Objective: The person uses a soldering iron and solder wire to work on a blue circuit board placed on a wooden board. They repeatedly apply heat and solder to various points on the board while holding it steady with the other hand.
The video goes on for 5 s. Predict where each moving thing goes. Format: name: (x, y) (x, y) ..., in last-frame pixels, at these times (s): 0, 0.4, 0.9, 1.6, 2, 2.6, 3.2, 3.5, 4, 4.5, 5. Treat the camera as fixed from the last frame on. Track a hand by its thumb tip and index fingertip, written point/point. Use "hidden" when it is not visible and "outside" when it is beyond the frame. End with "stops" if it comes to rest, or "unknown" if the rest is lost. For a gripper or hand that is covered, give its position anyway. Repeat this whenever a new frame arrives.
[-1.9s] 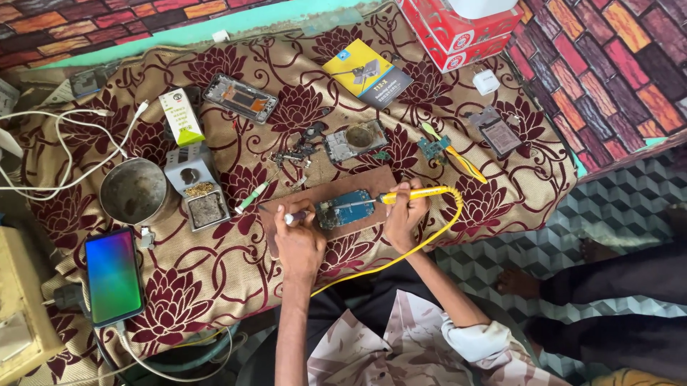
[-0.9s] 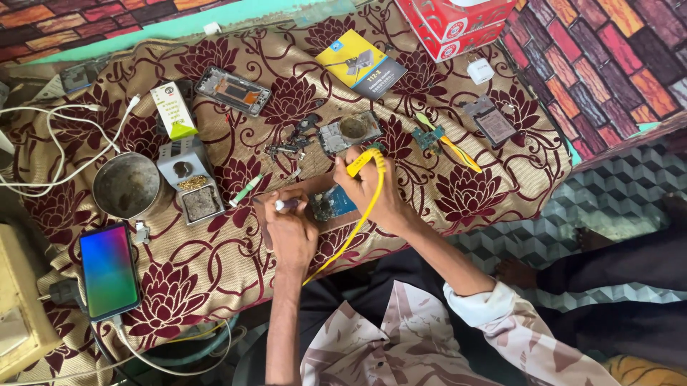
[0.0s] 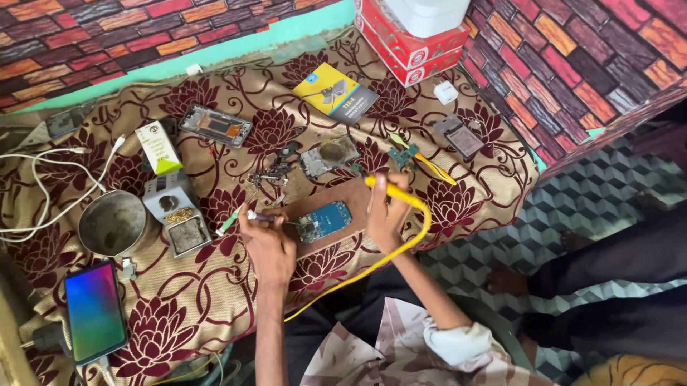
yellow soldering iron: (382, 188) (372, 160) (372, 154) (377, 159) (373, 157) (370, 160) (380, 169) (401, 197) (387, 200) (375, 199) (371, 198)
right hand: (380, 181)/(381, 187) (367, 154)/(365, 161) (366, 147)/(366, 153) (372, 152)/(372, 161) (366, 152)/(365, 158) (364, 154)/(363, 162) (377, 164)/(370, 164) (400, 200)/(397, 190) (392, 193)/(382, 198) (379, 192)/(372, 196) (375, 189)/(368, 194)

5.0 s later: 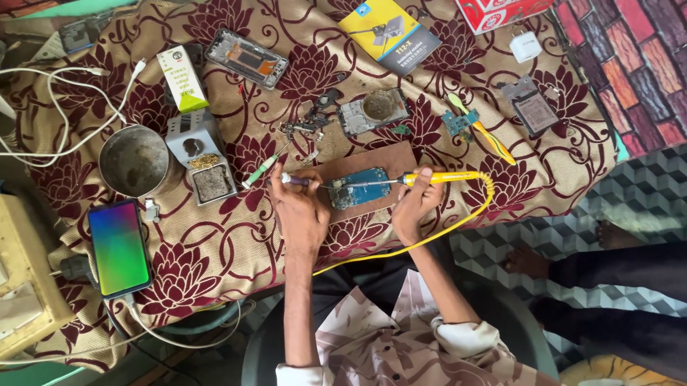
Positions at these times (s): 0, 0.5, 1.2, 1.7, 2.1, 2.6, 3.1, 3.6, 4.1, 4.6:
yellow soldering iron: (420, 179) (417, 178) (396, 165) (367, 143) (352, 138) (346, 126) (372, 145) (385, 166) (432, 182) (460, 163)
left hand: (307, 186)/(288, 167) (305, 186)/(284, 167) (305, 187)/(280, 167) (306, 188)/(277, 167) (306, 187)/(276, 166) (309, 190)/(274, 166) (303, 188)/(285, 170) (305, 191)/(280, 170) stops
right hand: (427, 170)/(416, 174) (421, 169)/(413, 175) (390, 156)/(386, 165) (350, 152)/(357, 156) (335, 148)/(344, 143) (333, 141)/(358, 135) (352, 152)/(370, 155) (358, 171)/(379, 174) (439, 170)/(431, 178) (463, 160)/(455, 152)

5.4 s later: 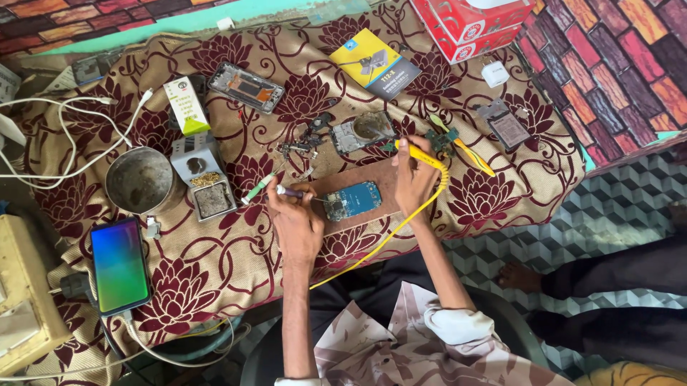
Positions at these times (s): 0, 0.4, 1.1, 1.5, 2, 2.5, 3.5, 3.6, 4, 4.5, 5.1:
yellow soldering iron: (411, 151) (412, 148) (425, 200) (410, 189) (408, 190) (406, 188) (333, 151) (333, 152) (315, 172) (388, 185) (415, 202)
left hand: (304, 196)/(278, 178) (303, 197)/(276, 176) (302, 199)/(277, 178) (304, 199)/(282, 179) (305, 196)/(281, 177) (305, 197)/(279, 177) (304, 200)/(276, 180) (305, 198)/(278, 178) (317, 207)/(298, 186) (310, 207)/(298, 192) (306, 208)/(299, 196)
right hand: (403, 144)/(402, 143) (405, 142)/(403, 140) (429, 189)/(417, 200) (411, 179)/(401, 189) (413, 178)/(403, 188) (410, 177)/(405, 189) (322, 161)/(337, 162) (323, 163)/(328, 160) (310, 185)/(318, 178) (376, 180)/(384, 188) (412, 194)/(405, 200)

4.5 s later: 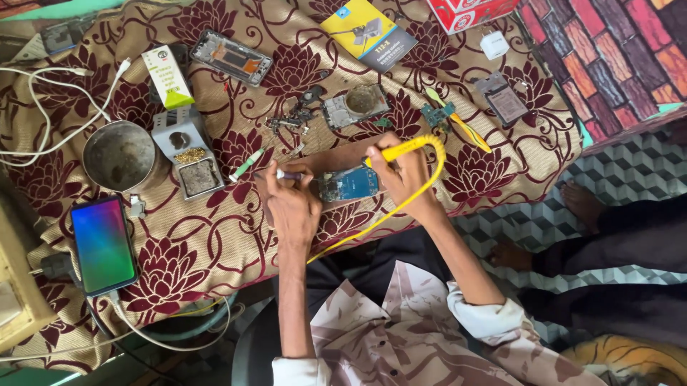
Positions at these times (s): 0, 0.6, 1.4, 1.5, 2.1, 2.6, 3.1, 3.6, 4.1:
yellow soldering iron: (382, 157) (409, 175) (406, 194) (406, 195) (429, 214) (423, 209) (414, 186) (460, 226) (458, 202)
purple screwdriver with white cap: (292, 176) (293, 178) (290, 192) (291, 194) (289, 192) (294, 201) (310, 200) (308, 153) (298, 179)
blue circuit board: (349, 184) (349, 184) (349, 184) (349, 184) (338, 182) (337, 180) (338, 174) (337, 177) (340, 182)
left hand: (302, 182)/(288, 166) (297, 183)/(290, 170) (299, 192)/(287, 184) (299, 193)/(295, 188) (296, 188)/(288, 181) (302, 200)/(292, 195) (323, 195)/(309, 191) (309, 160)/(308, 150) (307, 176)/(301, 173)
right hand: (370, 151)/(377, 160) (407, 166)/(400, 173) (405, 188)/(398, 190) (403, 188)/(395, 192) (431, 206)/(421, 207) (421, 202)/(415, 203) (410, 180)/(404, 183) (461, 221)/(453, 217) (468, 192)/(449, 194)

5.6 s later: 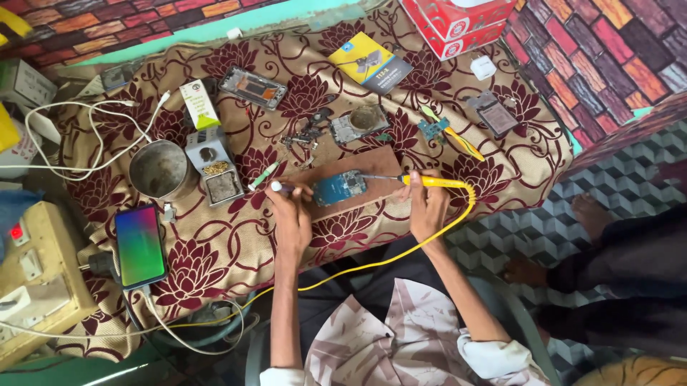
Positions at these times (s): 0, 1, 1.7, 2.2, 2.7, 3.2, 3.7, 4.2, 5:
yellow soldering iron: (416, 180) (414, 195) (406, 133) (402, 129) (423, 162) (421, 173) (414, 173) (412, 165) (410, 161)
left hand: (292, 197)/(291, 183) (292, 189)/(292, 179) (298, 204)/(303, 189) (299, 203)/(301, 188) (298, 200)/(297, 186) (298, 199)/(302, 187) stops
right hand: (414, 174)/(410, 181) (412, 189)/(408, 194) (402, 129)/(401, 127) (392, 124)/(391, 123) (434, 151)/(419, 156) (429, 161)/(412, 170) (420, 161)/(408, 170) (415, 151)/(406, 163) (413, 145)/(403, 156)

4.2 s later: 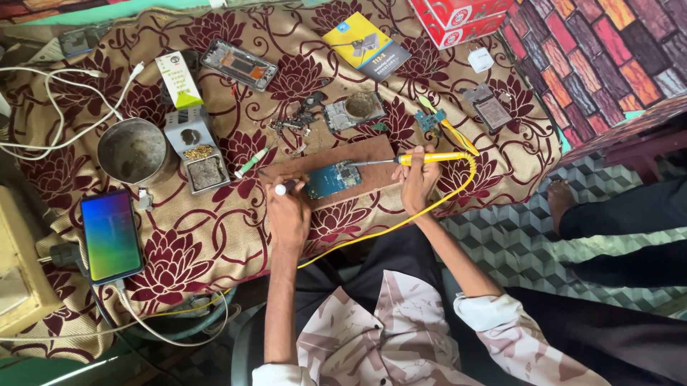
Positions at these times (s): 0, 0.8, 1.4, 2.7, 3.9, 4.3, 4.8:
yellow soldering iron: (413, 160) (410, 155) (391, 127) (398, 153) (397, 120) (401, 117) (435, 146)
left hand: (293, 193)/(299, 181) (292, 196)/(296, 183) (292, 193)/(294, 180) (286, 187)/(283, 174) (289, 190)/(290, 176) (289, 189)/(287, 178) (293, 191)/(285, 181)
right hand: (417, 145)/(407, 157) (415, 139)/(403, 149) (385, 120)/(387, 137) (391, 143)/(399, 157) (392, 110)/(392, 120) (397, 110)/(396, 116) (440, 135)/(427, 143)

